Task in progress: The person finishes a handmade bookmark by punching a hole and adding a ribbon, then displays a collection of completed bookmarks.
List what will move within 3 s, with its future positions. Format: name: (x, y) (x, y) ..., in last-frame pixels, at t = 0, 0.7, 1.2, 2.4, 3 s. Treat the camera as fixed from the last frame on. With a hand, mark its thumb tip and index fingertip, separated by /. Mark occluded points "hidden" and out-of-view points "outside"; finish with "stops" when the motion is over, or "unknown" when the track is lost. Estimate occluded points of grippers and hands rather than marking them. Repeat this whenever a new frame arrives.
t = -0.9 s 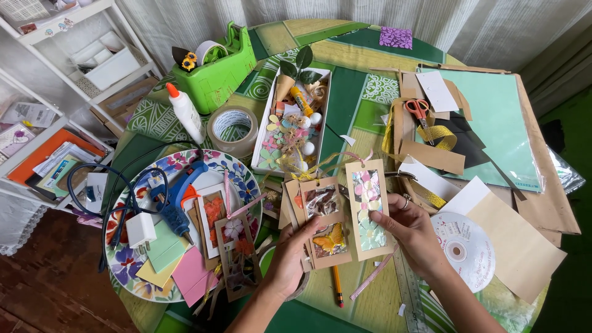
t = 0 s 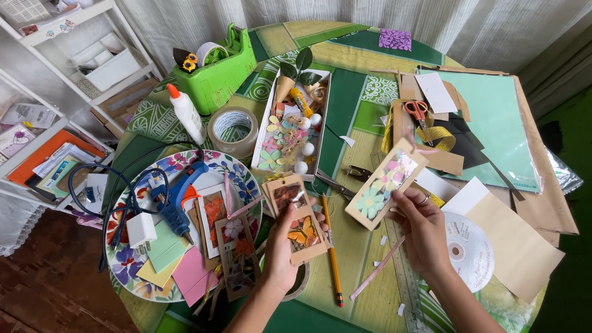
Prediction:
pastel flower bookmark: (386, 183) (344, 219) (341, 223) (351, 216) (336, 212)
stack of kraft paper bookmarks: (296, 218) (311, 224) (310, 226) (313, 220) (308, 214)
left hand: (293, 208)/(314, 202) (315, 218)/(324, 213) (310, 217)/(324, 213) (314, 221)/(317, 219) (318, 220)/(325, 220)
right hand: (397, 198)/(394, 195) (358, 220)/(349, 219) (349, 230)/(350, 229) (357, 223)/(354, 211) (351, 225)/(349, 222)

